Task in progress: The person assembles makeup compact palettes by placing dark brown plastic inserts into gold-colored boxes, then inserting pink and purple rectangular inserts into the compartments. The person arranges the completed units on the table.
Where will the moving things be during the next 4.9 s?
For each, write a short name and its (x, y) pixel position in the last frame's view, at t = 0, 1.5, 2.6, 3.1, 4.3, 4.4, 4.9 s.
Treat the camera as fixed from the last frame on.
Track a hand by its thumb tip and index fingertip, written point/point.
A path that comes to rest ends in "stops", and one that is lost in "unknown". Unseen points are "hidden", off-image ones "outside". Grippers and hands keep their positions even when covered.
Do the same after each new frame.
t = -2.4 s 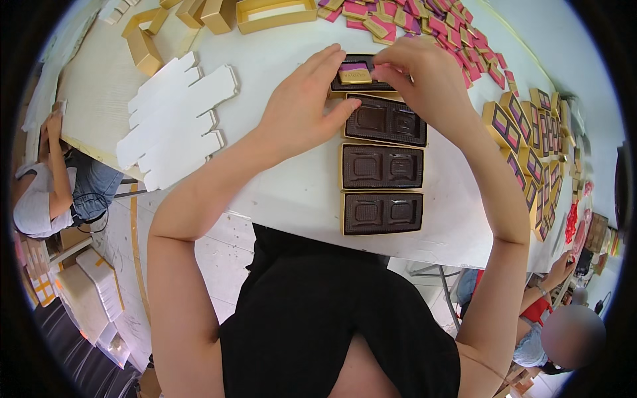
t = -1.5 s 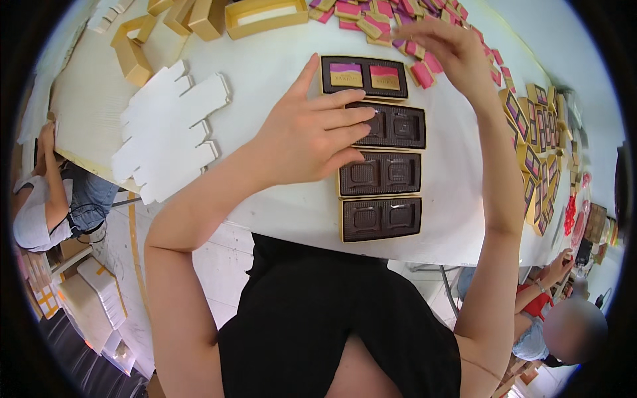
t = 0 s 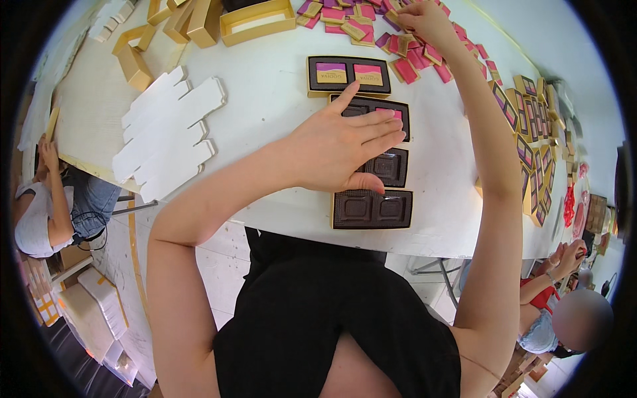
gold box with brown tray: (348, 76) (348, 76) (348, 76) (348, 76) (348, 76) (348, 76) (445, 128)
gold box with brown tray: (370, 117) (368, 118) (359, 113) (359, 113) (359, 113) (359, 113) (442, 164)
gold box with brown tray: (373, 167) (373, 167) (374, 162) (374, 163) (360, 151) (358, 153) (431, 201)
gold box with brown tray: (371, 209) (371, 209) (371, 209) (371, 209) (368, 210) (369, 208) (311, 137)
purple and gold insert: (331, 73) (331, 73) (331, 73) (331, 73) (331, 73) (331, 73) (438, 128)
pink and gold insert: (395, 118) (394, 120) (381, 112) (381, 112) (381, 112) hidden hidden
pink and gold insert: hidden hidden (383, 150) (390, 164) (383, 147) hidden hidden
purple and gold insert: hidden hidden hidden hidden (345, 141) (455, 167) (455, 167)
left hand: (380, 187)/(399, 135) (337, 148)/(337, 127) (339, 207)/(373, 155) (340, 206)/(368, 153) (335, 216)/(347, 210) (336, 214)/(347, 209) (294, 166)/(294, 152)
right hand: (399, 19)/(401, 20) (346, 164)/(360, 121) (387, 206)/(394, 160) (401, 145)/(398, 143) (365, 195)/(352, 145) (344, 158)/(336, 96) (411, 192)/(426, 139)

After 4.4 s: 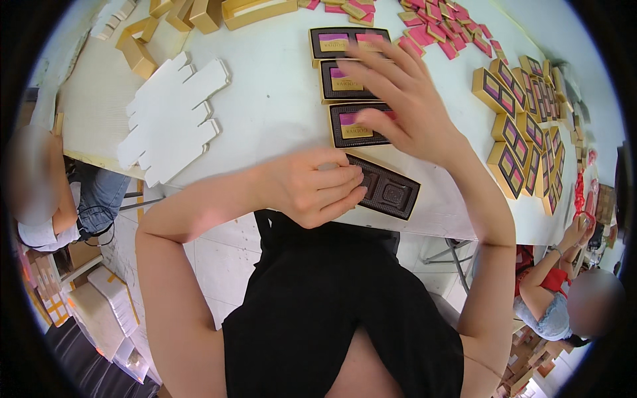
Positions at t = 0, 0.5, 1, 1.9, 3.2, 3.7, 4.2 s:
gold box with brown tray: (350, 43) (453, 102) (500, 86) (496, 91) stops
gold box with brown tray: (358, 81) (452, 138) (494, 119) (497, 105) stops
gold box with brown tray: (366, 124) (443, 178) (483, 163) (494, 133) (494, 133) (494, 133) (496, 173)
gold box with brown tray: (379, 187) (318, 118) (360, 83) (359, 82) (350, 92) (370, 89) (451, 125)
purple and gold insert: (333, 43) (446, 100) hidden hidden hidden hidden hidden
pink and gold insert: hidden hidden hidden hidden hidden (505, 175) (513, 186)
pink and gold insert: hidden hidden hidden (384, 84) (359, 91) (365, 88) (471, 118)
purple and gold insert: hidden hidden hidden hidden hidden (401, 92) (469, 143)
left hand: (346, 191)/(357, 185) (301, 143)/(301, 127) outside (365, 111)/(379, 46) (355, 119)/(346, 51) (339, 115)/(361, 69) (433, 137)/(490, 108)
right hand: (352, 130)/(341, 68) (422, 168)/(434, 114) (478, 133)/(483, 103) (391, 94)/(380, 80) (372, 104)/(360, 76) (397, 151)/(421, 104) (495, 196)/(502, 178)

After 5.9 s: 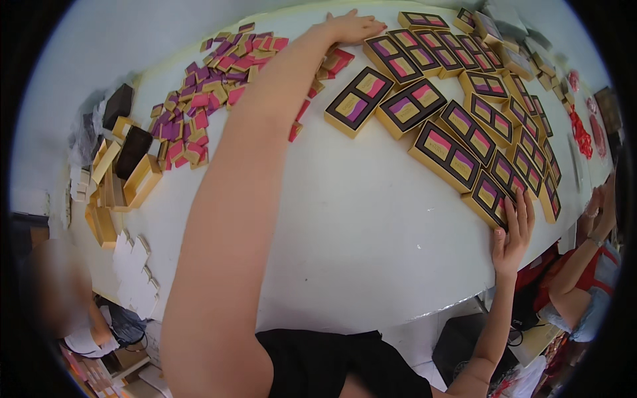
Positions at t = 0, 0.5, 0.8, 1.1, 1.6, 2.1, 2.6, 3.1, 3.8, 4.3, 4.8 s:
gold box with brown tray: (358, 99) (358, 99) (358, 99) (358, 99) (331, 53) hidden hidden hidden hidden hidden hidden
empty gold box: hidden hidden hidden hidden hidden hidden hidden (117, 193) (293, 277) (271, 197) (341, 223)
empty gold box: hidden hidden hidden hidden hidden hidden hidden hidden hidden (239, 186) (289, 284)
bunch of pink and gold inserts: (323, 68) (282, 109) (258, 145) (254, 179) (254, 179) (254, 179) (254, 179) (254, 179) (254, 179) hidden hidden
left hand: (376, 34)/(381, 25) (338, 67)/(341, 45) (288, 113)/(306, 89) (315, 186)/(326, 135) (342, 97)/(330, 70) (322, 134)/(316, 111) (144, 191)/(126, 168) (108, 176)/(103, 169) (274, 264)/(282, 241) (233, 174)/(242, 166) (277, 250)/(284, 233)
right hand: (499, 223)/(510, 197) (503, 218)/(511, 194) (499, 218)/(511, 191) (457, 189)/(468, 158) (439, 134)/(454, 108) (404, 153)/(401, 123) (408, 137)/(407, 120) (426, 130)/(426, 120) (374, 187)/(362, 158) (304, 175)/(286, 106) (361, 219)/(359, 163)

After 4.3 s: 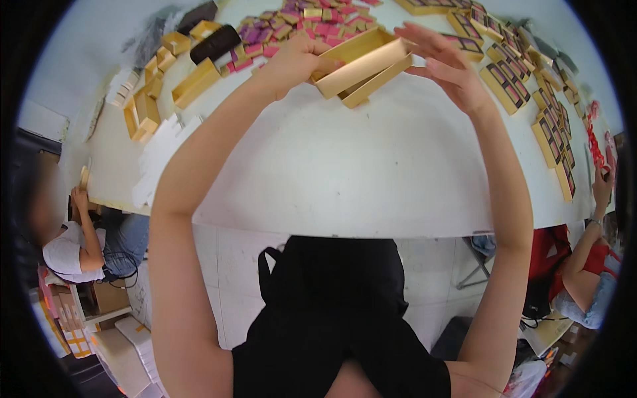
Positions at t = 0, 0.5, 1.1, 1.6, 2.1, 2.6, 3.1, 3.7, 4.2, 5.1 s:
empty gold box: (378, 82) (436, 108) (422, 104) (434, 103) stops
empty gold box: (360, 60) (381, 160) (355, 104) (358, 98) stops
empty gold box: (196, 84) (196, 84) (196, 84) (196, 77) (438, 140) stops
empty gold box: hidden hidden hidden hidden (130, 124) (147, 110) (234, 77) (335, 142) stops
empty gold box: hidden hidden hidden hidden hidden hidden (286, 128) (356, 213) (380, 181) (451, 175)
left hand: (338, 65)/(342, 66) (366, 137)/(368, 129) (342, 99)/(333, 91) (196, 100)/(175, 76) (372, 107)/(370, 71) (157, 100)/(142, 111) (264, 160)/(247, 104) (323, 232)/(331, 224) (213, 57)/(197, 39) outside
right hand: (417, 63)/(401, 26) (447, 113)/(443, 80) (440, 119)/(434, 90) (458, 105)/(466, 75) (503, 103)/(506, 85) (483, 107)/(484, 87) (475, 112)/(478, 90) (461, 133)/(467, 104) (406, 215)/(405, 187) (464, 195)/(466, 175)

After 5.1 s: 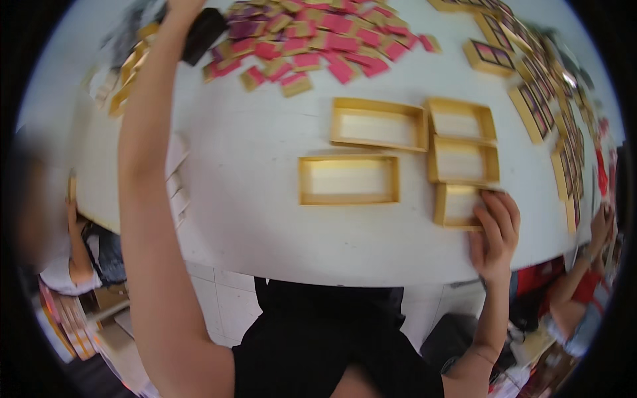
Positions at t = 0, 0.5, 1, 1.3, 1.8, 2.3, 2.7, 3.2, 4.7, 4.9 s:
empty gold box: (378, 124) (378, 124) (394, 88) (392, 90) (392, 90) (392, 90) (392, 90) (392, 90) (403, 73) (400, 89)
empty gold box: (464, 160) (464, 160) (465, 139) (475, 146) stops
empty gold box: (349, 179) (349, 179) (397, 133) (392, 131) (392, 131) (392, 131) (392, 131) (392, 131) (383, 115) (390, 138)
empty gold box: (465, 206) (467, 200) (468, 180) (474, 183) (473, 186) stops
empty gold box: hidden (347, 246) (396, 187) stops
empty gold box: hidden hidden (185, 96) (176, 80) (275, 139) (471, 251) (463, 224) (462, 239) stops
empty gold box: (122, 102) (122, 102) (122, 102) (122, 102) (122, 102) (122, 102) (128, 87) (125, 43) (383, 248) (383, 248)
empty gold box: hidden hidden hidden hidden hidden hidden (142, 59) hidden (287, 98) (309, 100)
left hand: outside (317, 272)/(334, 248) (370, 202)/(395, 138) (226, 97)/(200, 85) (238, 171)/(232, 173) (431, 255)/(452, 242) (141, 82)/(118, 74) (126, 88)/(125, 82) (255, 130)/(251, 133) (275, 134)/(274, 136)
right hand: (476, 231)/(481, 213) (471, 241)/(488, 202) (474, 201)/(477, 133) (509, 190)/(513, 135) (501, 184)/(509, 138) (550, 203)/(548, 149) (474, 246)/(490, 190) (484, 255)/(518, 211) (393, 132)/(394, 91) (408, 150)/(392, 105)

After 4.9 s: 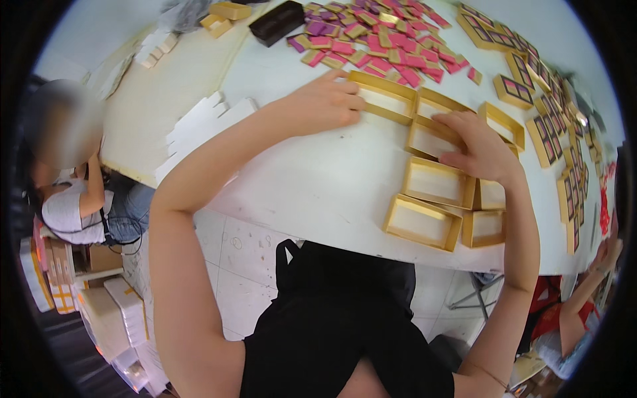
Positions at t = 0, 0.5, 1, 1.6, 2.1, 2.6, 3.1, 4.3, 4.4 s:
empty gold box: (485, 228) (485, 228) (485, 228) (485, 228) (488, 227) (509, 224) stops
empty gold box: (230, 11) (234, 10) (309, 90) (379, 127) (399, 139) stops
empty gold box: (216, 25) (227, 52) (250, 104) (361, 160) (355, 162) stops
stack of dark brown plastic trays: (277, 22) (277, 22) (277, 22) (277, 22) (268, 11) (471, 179) (481, 75) (489, 81) (491, 81)
dark brown plastic tray: hidden hidden hidden hidden hidden (519, 203) (504, 122) (493, 123) (494, 123)
left hand: (339, 120)/(339, 121) (226, 20)/(217, 8) (307, 119)/(308, 108) (357, 148)/(366, 134) (276, 19)/(260, 5) (439, 235)/(456, 138) (485, 61)/(483, 77) (496, 76)/(491, 84) (497, 74)/(491, 81)
right hand: (446, 153)/(439, 115) (535, 205)/(537, 179) (465, 172)/(454, 145) (505, 177)/(504, 156) (509, 240)/(514, 219) (463, 234)/(502, 170) (517, 136)/(511, 104) (513, 140)/(511, 128) (514, 137)/(512, 126)

